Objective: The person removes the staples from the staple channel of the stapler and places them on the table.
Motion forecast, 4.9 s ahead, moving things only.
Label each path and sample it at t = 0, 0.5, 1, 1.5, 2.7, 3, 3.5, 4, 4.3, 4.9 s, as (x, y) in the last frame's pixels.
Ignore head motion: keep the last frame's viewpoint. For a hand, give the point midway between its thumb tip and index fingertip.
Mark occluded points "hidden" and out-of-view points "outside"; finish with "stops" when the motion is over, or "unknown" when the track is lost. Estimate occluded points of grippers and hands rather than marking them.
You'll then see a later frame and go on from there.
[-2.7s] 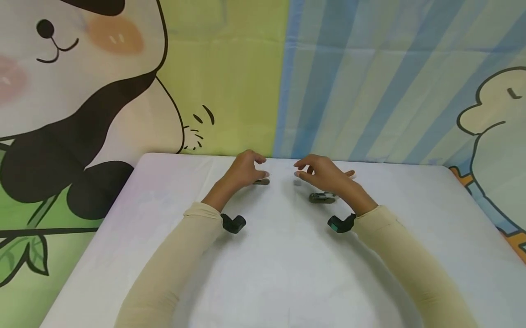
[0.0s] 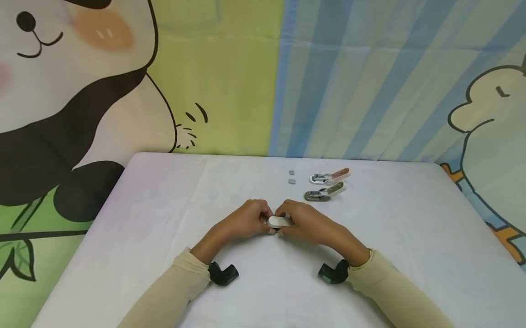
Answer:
white and olive green stapler: (279, 222) (278, 223) (277, 223) (277, 222) (285, 222) (289, 222) (290, 223) (286, 222) (282, 225) (277, 227)
right hand: (276, 226) (274, 226) (274, 225) (275, 225) (289, 222) (297, 224) (297, 228) (281, 212) (276, 223) (276, 226)

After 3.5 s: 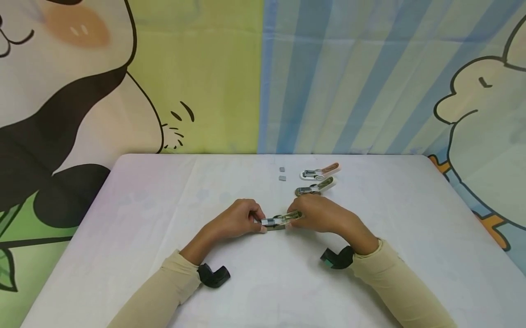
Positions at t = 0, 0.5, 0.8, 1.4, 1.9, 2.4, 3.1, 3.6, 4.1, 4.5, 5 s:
white and olive green stapler: (280, 220) (276, 219) (272, 222) (268, 225) (267, 225) (268, 224) (267, 224) (268, 223) (273, 223) (279, 221) (281, 220)
small strip of staples: (268, 221) (267, 222) (266, 222) (265, 223) (265, 222) (265, 222) (264, 221) (267, 221) (271, 212) (278, 198) (285, 193)
right hand: (288, 225) (270, 210) (267, 221) (266, 224) (266, 222) (266, 222) (263, 220) (268, 221) (271, 212) (277, 199) (285, 194)

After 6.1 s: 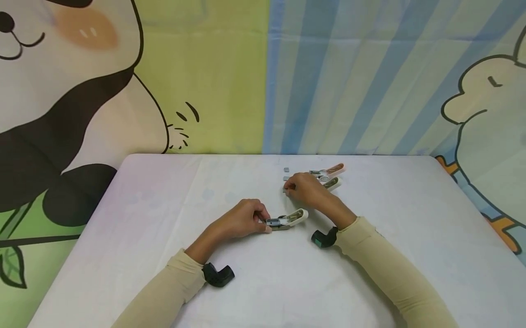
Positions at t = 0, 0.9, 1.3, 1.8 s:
white and olive green stapler: (287, 220) (287, 221) (292, 222) (311, 218)
left hand: (268, 228) (267, 228) (272, 228) (291, 224)
right hand: (284, 190) (295, 220) (300, 222) (319, 217)

